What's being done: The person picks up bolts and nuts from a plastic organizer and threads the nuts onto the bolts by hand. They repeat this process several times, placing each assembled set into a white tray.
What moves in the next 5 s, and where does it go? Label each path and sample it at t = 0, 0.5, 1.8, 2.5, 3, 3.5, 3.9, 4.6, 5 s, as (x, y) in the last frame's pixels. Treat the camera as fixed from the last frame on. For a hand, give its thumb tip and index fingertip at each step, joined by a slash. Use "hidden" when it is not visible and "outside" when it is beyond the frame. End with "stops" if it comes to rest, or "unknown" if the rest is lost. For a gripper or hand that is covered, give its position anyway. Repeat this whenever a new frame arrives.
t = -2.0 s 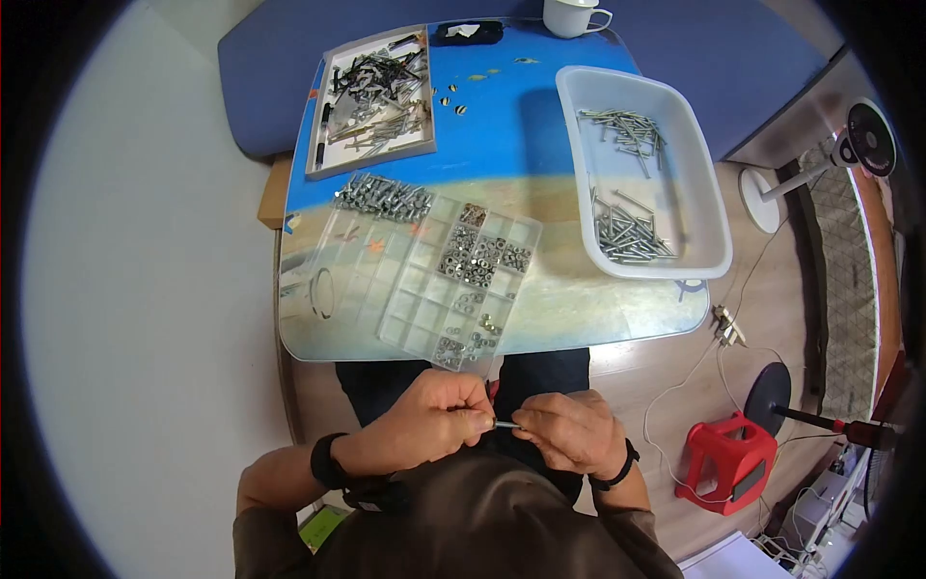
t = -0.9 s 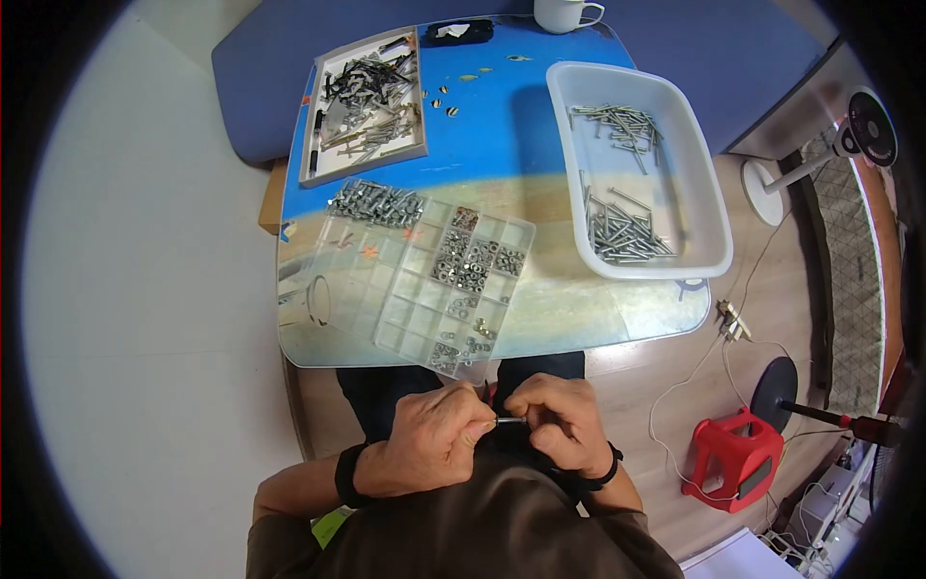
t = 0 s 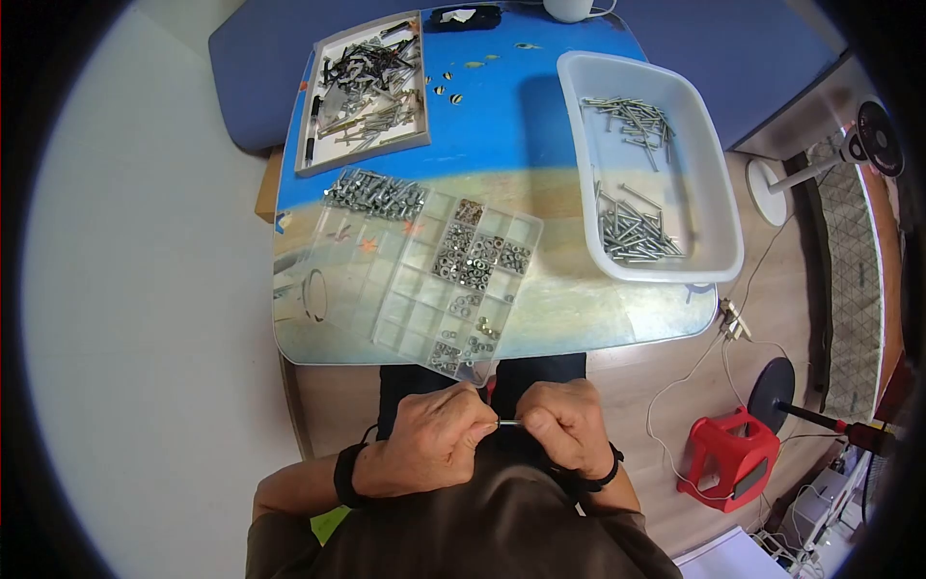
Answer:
silver hex bolt: (508, 423) (508, 429) (491, 428) (487, 425) (490, 431) (491, 422) (382, 296) (392, 245) (397, 244)
small metal nut: (523, 428) (521, 429) (492, 428) (489, 425) (492, 431) (488, 422) (381, 296) (392, 245) (397, 244)
left hand: (493, 418)/(485, 422) (491, 423)/(486, 428) (478, 424)/(472, 427) (477, 421)/(469, 424) (476, 429)/(469, 431) (471, 425)/(465, 422) (367, 311)/(366, 313) (379, 257)/(378, 261) (385, 258)/(379, 259)
right hand: (513, 424)/(523, 417) (512, 432)/(521, 427) (493, 436)/(511, 430) (488, 431)/(504, 427) (488, 438)/(501, 433) (476, 434)/(486, 413) (483, 423)/(489, 416) (499, 415)/(502, 406) (501, 415)/(503, 406)

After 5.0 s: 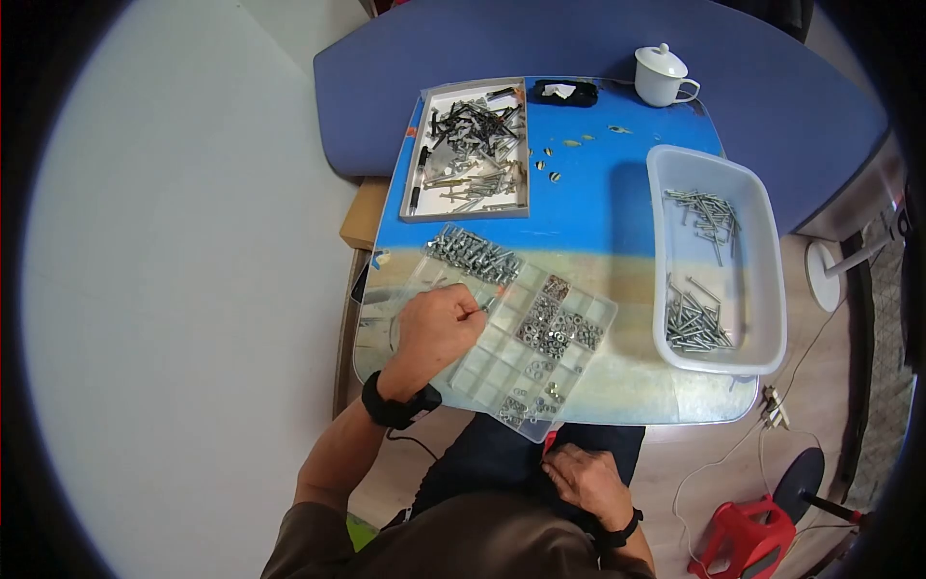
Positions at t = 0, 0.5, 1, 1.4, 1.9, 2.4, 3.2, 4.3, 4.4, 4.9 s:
silver bolt: hidden hidden hidden hidden hidden hidden (727, 301) (490, 421) (490, 420) (471, 384)
left hand: (475, 315)/(469, 314) (478, 315)/(472, 317) (471, 314)/(468, 315) (474, 320)/(472, 315) (473, 318)/(473, 315) (450, 324)/(452, 319) (474, 319)/(472, 318) (483, 430)/(494, 418) (479, 426)/(487, 418) (469, 387)/(460, 378)
right hand: (548, 469)/(551, 462) (545, 468)/(548, 460) (544, 468)/(547, 461) (574, 489)/(574, 479) (728, 312)/(736, 318) (718, 314)/(724, 317) (729, 315)/(732, 317) (487, 428)/(488, 416) (485, 429)/(487, 413) (588, 328)/(581, 312)

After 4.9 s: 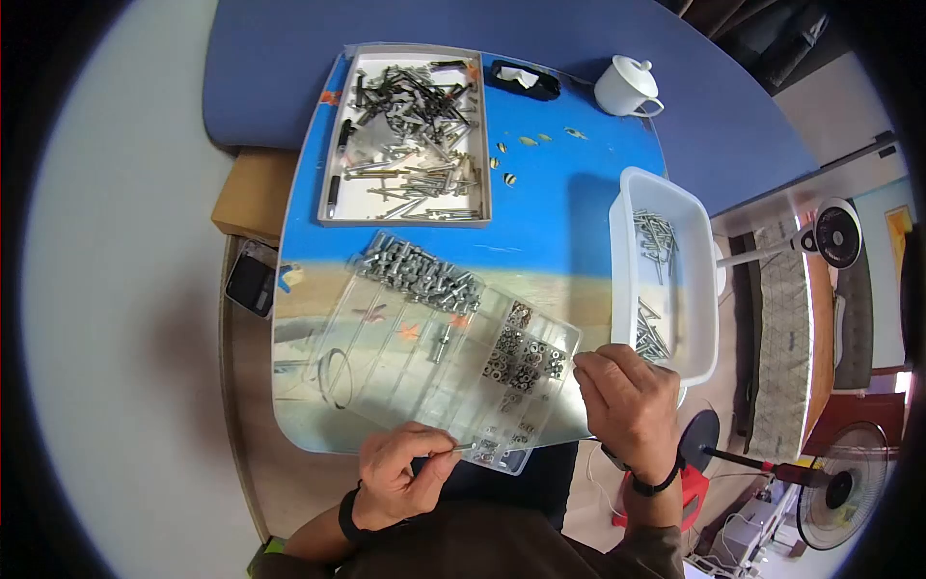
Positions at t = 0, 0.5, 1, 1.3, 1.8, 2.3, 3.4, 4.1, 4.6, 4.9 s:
silver bolt: (462, 447) (464, 439) (461, 445) (459, 445) (458, 445) (459, 447) (460, 442) (475, 449) (503, 461) (522, 490)
small metal nut: hidden hidden hidden hidden hidden hidden hidden (514, 370) (532, 429) (537, 480)
left hand: (458, 449)/(447, 442) (459, 439)/(446, 433) (455, 443)/(443, 438) (453, 443)/(443, 438) (451, 443)/(440, 437) (448, 441)/(438, 438) (451, 442)/(444, 437) (471, 463)/(464, 455) (492, 477)/(488, 470) (508, 505)/(508, 501)
right hand: (586, 375)/(585, 363) (542, 362)/(546, 358) (536, 358)/(539, 354) (541, 361)/(538, 352) (519, 378)/(514, 368) (516, 383)/(505, 366) (514, 378)/(508, 372) (519, 376)/(523, 374) (540, 427)/(545, 428) (536, 481)/(547, 482)

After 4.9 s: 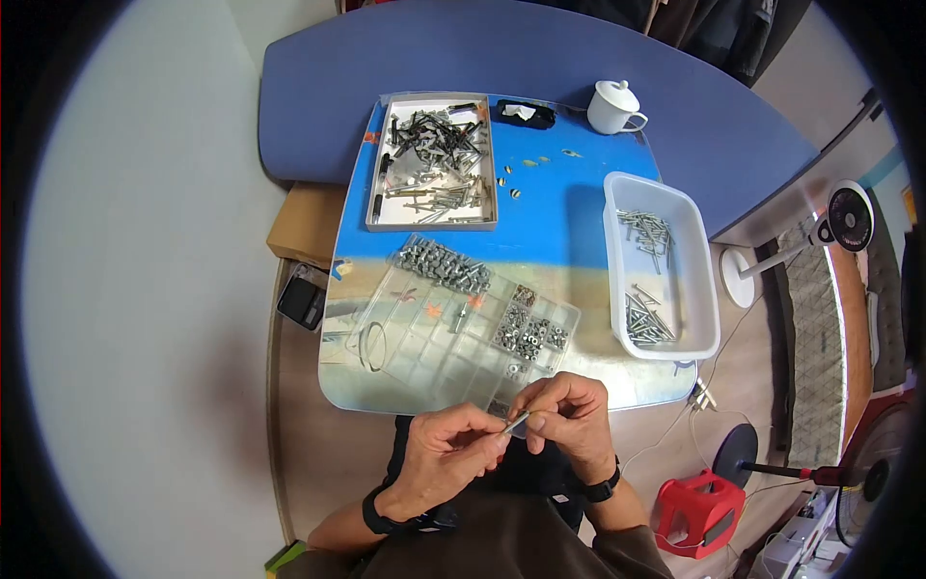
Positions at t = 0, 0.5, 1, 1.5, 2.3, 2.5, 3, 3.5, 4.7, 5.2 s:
silver bolt: (515, 423) (531, 436) (510, 378) (469, 403) (458, 398) (459, 398) (457, 397) (458, 398) (453, 403) (453, 407)
small metal nut: (528, 413) (543, 429) (521, 369) (513, 415) hidden hidden hidden hidden hidden hidden
left hand: (502, 437)/(503, 435) (521, 447)/(522, 444) (496, 386)/(496, 384) (455, 412)/(459, 408) (447, 408)/(449, 401) (447, 407)/(450, 402) (446, 406)/(448, 405) (446, 406)/(449, 404) (444, 404)/(443, 406) (444, 412)/(442, 406)
right hand: (527, 414)/(537, 415) (545, 431)/(547, 428) (519, 375)/(516, 363) (515, 417)/(512, 401) (507, 434)/(500, 423) (508, 432)/(503, 423) (503, 434)/(506, 427) (506, 426)/(507, 420) (550, 335)/(544, 318) (552, 331)/(547, 313)

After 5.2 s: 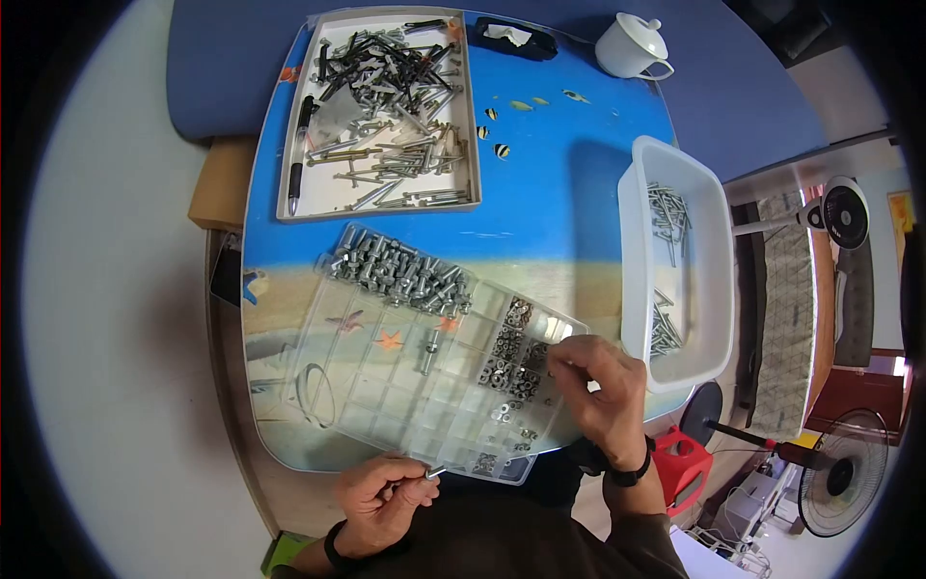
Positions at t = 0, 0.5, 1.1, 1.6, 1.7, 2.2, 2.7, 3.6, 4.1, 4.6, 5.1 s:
silver bolt: (435, 472) (435, 472) (441, 473) (510, 517) (522, 523) (545, 533) (545, 524) (433, 448) (421, 448) stops
small metal nut: hidden hidden (527, 425) (557, 494) (550, 512) (560, 527) (556, 520) hidden hidden hidden hidden
left hand: (425, 479)/(421, 473) (426, 480)/(421, 471) (428, 480)/(426, 474) (491, 532)/(490, 529) (498, 539)/(500, 535) (526, 544)/(524, 545) (528, 532)/(527, 532) (420, 457)/(416, 455) (413, 452)/(404, 445) (414, 453)/(404, 445) (406, 453)/(401, 449)
right hand: (558, 368)/(555, 348) (539, 413)/(539, 391) (524, 432)/(531, 417) (564, 496)/(549, 490) (560, 514)/(547, 503) (561, 531)/(562, 519) (551, 528)/(555, 511) (548, 420)/(556, 404) (543, 396)/(541, 372) (545, 388)/(539, 373) (551, 441)/(560, 438)

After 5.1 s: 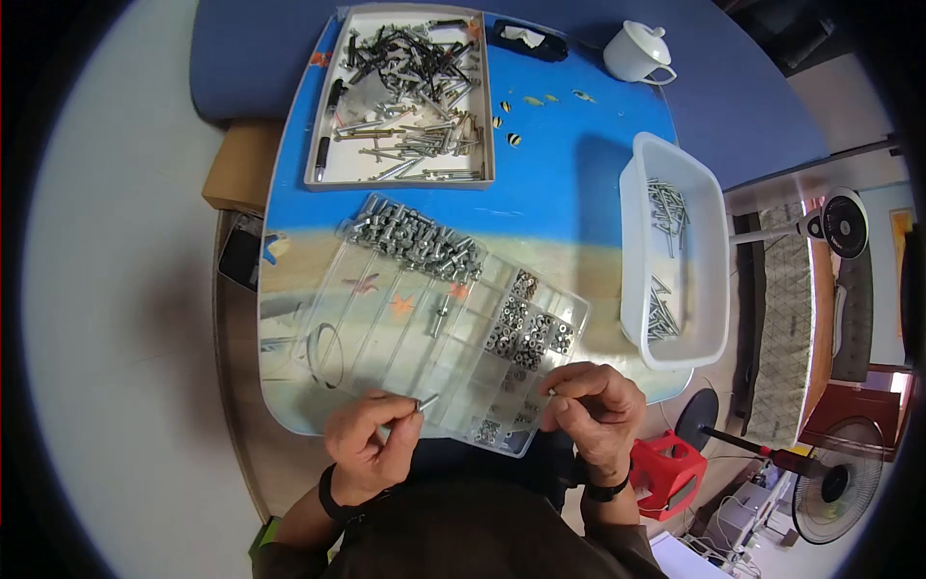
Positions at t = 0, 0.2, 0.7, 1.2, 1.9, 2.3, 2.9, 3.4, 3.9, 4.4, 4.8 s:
silver bolt: (427, 402) (468, 449) (533, 522) (539, 523) (527, 517) (523, 524) (522, 527) (525, 521) (529, 513) (538, 533) (539, 556)
small metal nut: (551, 392) (546, 442) (559, 508) (551, 520) (542, 514) (538, 522) (535, 524) (539, 519) (541, 513) (550, 534) (549, 553)
left hand: (412, 413)/(407, 406) (450, 461)/(445, 459) (516, 531)/(513, 526) (523, 531)/(519, 529) (511, 526)/(507, 518) (509, 528)/(507, 522) (508, 531)/(501, 530) (502, 521)/(503, 525) (509, 513)/(508, 516) (517, 531)/(516, 535) (522, 559)/(519, 561)
right hand: (553, 404)/(562, 399) (550, 447)/(556, 445) (559, 511)/(564, 503) (548, 529)/(556, 519) (534, 519)/(542, 506) (528, 527)/(539, 514) (522, 527)/(535, 518) (545, 526)/(542, 510) (538, 527)/(536, 501) (549, 549)/(548, 522) (544, 565)/(549, 544)

